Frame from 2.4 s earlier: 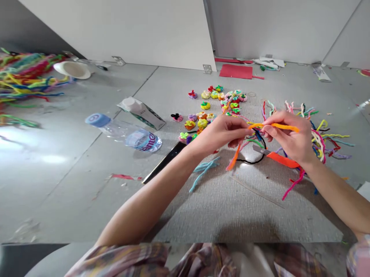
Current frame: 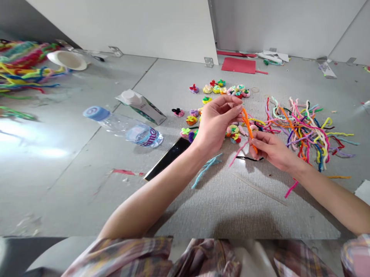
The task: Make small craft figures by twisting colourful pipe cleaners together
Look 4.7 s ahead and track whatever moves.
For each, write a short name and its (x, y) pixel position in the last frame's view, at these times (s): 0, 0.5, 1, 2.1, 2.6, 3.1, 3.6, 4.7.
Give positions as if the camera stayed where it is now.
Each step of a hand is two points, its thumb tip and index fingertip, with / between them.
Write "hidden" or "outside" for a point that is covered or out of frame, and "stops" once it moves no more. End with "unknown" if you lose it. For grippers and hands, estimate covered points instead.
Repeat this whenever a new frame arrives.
orange pipe cleaner: (249, 127) (248, 130) (249, 130) (252, 126) (246, 130) (249, 116) (246, 121) (255, 126)
orange utility knife: (286, 159) (286, 159) (286, 159) (286, 159) (279, 155) (274, 152) (272, 139) (268, 136)
left hand: (243, 108)/(240, 105) (246, 118)/(240, 125) (239, 124)/(238, 126) (246, 132)/(255, 121) (267, 141)/(262, 139) (253, 119)/(255, 129) (248, 125)/(243, 135) (252, 133)/(247, 142)
right hand: (248, 140)/(252, 147) (249, 140)/(252, 146) (254, 139)/(262, 145) (262, 141)/(265, 145) (258, 148)/(265, 156) (272, 155)/(277, 151) (267, 132)/(270, 136) (264, 135)/(264, 132)

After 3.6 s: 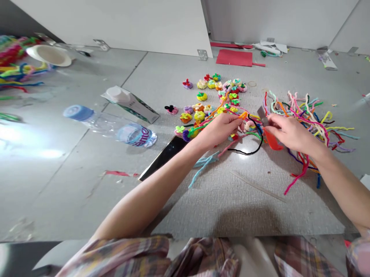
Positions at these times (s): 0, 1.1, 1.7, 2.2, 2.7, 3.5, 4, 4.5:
orange pipe cleaner: (243, 117) (253, 122) (251, 123) (252, 121) (230, 105) (211, 169) (210, 161) (210, 161)
orange utility knife: (271, 135) (266, 132) (266, 132) (272, 129) (300, 116) (276, 137) (279, 139) (296, 117)
left hand: (245, 121)/(240, 132) (249, 130)/(244, 139) (246, 129)/(239, 139) (246, 128)/(238, 135) (228, 113)/(216, 123) (211, 164)/(204, 167) (204, 158)/(206, 151) (205, 158)/(206, 154)
right hand: (265, 128)/(268, 132) (262, 131)/(262, 128) (266, 131)/(265, 130) (265, 130)/(266, 130) (292, 119)/(297, 121) (272, 138)/(274, 137) (281, 142)/(281, 139) (296, 122)/(299, 121)

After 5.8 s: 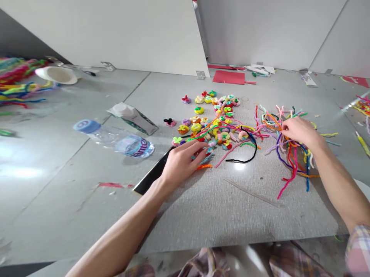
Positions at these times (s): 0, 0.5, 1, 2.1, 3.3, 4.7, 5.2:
lilac pipe cleaner: (277, 143) (275, 143) (275, 122) (311, 106) (245, 132) (249, 126) (241, 112)
left hand: (206, 149)/(210, 148) (207, 150)/(210, 148) (209, 151)/(211, 150) (210, 150)/(214, 149) (244, 119)/(243, 129) (257, 123)/(255, 133) (243, 119)/(240, 128)
right hand: (284, 130)/(285, 133) (279, 129)/(278, 131) (273, 126)/(272, 127) (328, 75)/(326, 102) (243, 137)/(248, 142) (245, 136)/(248, 138) (304, 126)/(306, 130)

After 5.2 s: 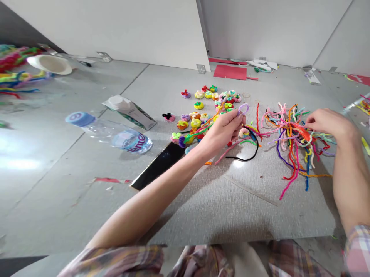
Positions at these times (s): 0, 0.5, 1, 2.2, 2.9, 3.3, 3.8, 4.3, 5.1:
orange utility knife: (302, 132) (304, 116) (317, 111) (268, 125) (277, 118) (269, 120) (302, 110) (277, 126) (277, 135)
lilac pipe cleaner: (243, 109) (246, 117) (247, 120) (250, 118) (247, 109) (251, 116) (218, 96) (195, 168) (201, 163)
lilac pipe cleaner piece: hidden hidden hidden hidden hidden hidden (218, 96) (194, 168) (201, 163)
left hand: (245, 116)/(242, 125) (251, 128)/(249, 126) (250, 124)/(248, 134) (248, 124)/(245, 137) (243, 117)/(234, 129) (248, 124)/(242, 133) (208, 103)/(197, 116) (197, 168)/(195, 168) (194, 169)/(196, 175)
right hand: (307, 125)/(308, 129) (299, 120)/(301, 124) (307, 115)/(310, 116) (260, 127)/(267, 126) (269, 119)/(279, 122) (262, 122)/(270, 124) (297, 112)/(304, 111) (270, 127)/(277, 125) (266, 127)/(267, 127)

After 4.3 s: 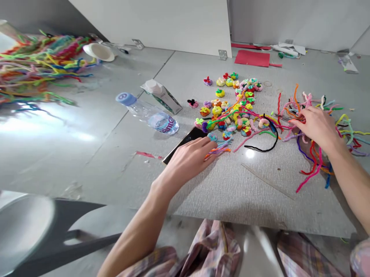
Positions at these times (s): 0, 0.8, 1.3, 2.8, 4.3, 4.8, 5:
orange utility knife: (299, 119) (298, 128) stops
lilac pipe cleaner: (215, 152) (220, 149) (250, 162) (258, 163) (315, 124) (271, 153) (261, 159)
lilac pipe cleaner piece: (215, 152) (222, 149) hidden (215, 148) stops
translucent glue stick: (268, 182) (268, 182) (268, 182) (268, 182) (263, 184) (255, 116) (276, 132)
left hand: (217, 153)/(215, 153) (214, 153)/(215, 159) (242, 160)/(243, 165) (254, 161)/(254, 163) (241, 180)/(241, 184) (251, 145)/(254, 147) (254, 148)/(256, 155)
right hand: (291, 120)/(299, 118) (290, 118)/(290, 119) (262, 162)/(252, 157) (263, 162)/(263, 168) (308, 131)/(307, 133) (271, 157)/(271, 163) (260, 165)/(265, 173)

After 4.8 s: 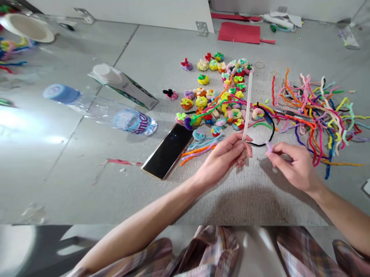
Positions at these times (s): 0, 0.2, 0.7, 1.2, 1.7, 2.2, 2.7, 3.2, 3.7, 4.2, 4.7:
lilac pipe cleaner: (269, 148) (258, 156) (257, 157) (257, 163) (270, 171) (257, 163) (251, 161) (262, 170) (254, 161) (258, 180) (255, 163)
translucent glue stick: (249, 106) (273, 123) (277, 128) (293, 136) (291, 208) (286, 169) (282, 135) (293, 198) (281, 137) (298, 197) hidden
left hand: (246, 142)/(249, 143) (249, 145)/(252, 151) (257, 154)/(254, 158) (255, 159)/(253, 163) (254, 180)/(254, 189) (251, 165)/(248, 172) (247, 154)/(246, 160) (253, 183)/(249, 190) (247, 159)/(247, 164) (251, 185)/(250, 193) (251, 164)/(248, 170)
right hand: (269, 153)/(269, 160) (257, 163)/(263, 171) (257, 163)/(259, 175) (253, 170)/(259, 179) (265, 169)/(269, 174) (264, 164)/(259, 167) (257, 174)/(254, 181) (261, 163)/(263, 162) (264, 173)/(258, 180) (256, 170)/(265, 166) (267, 170)/(257, 174)

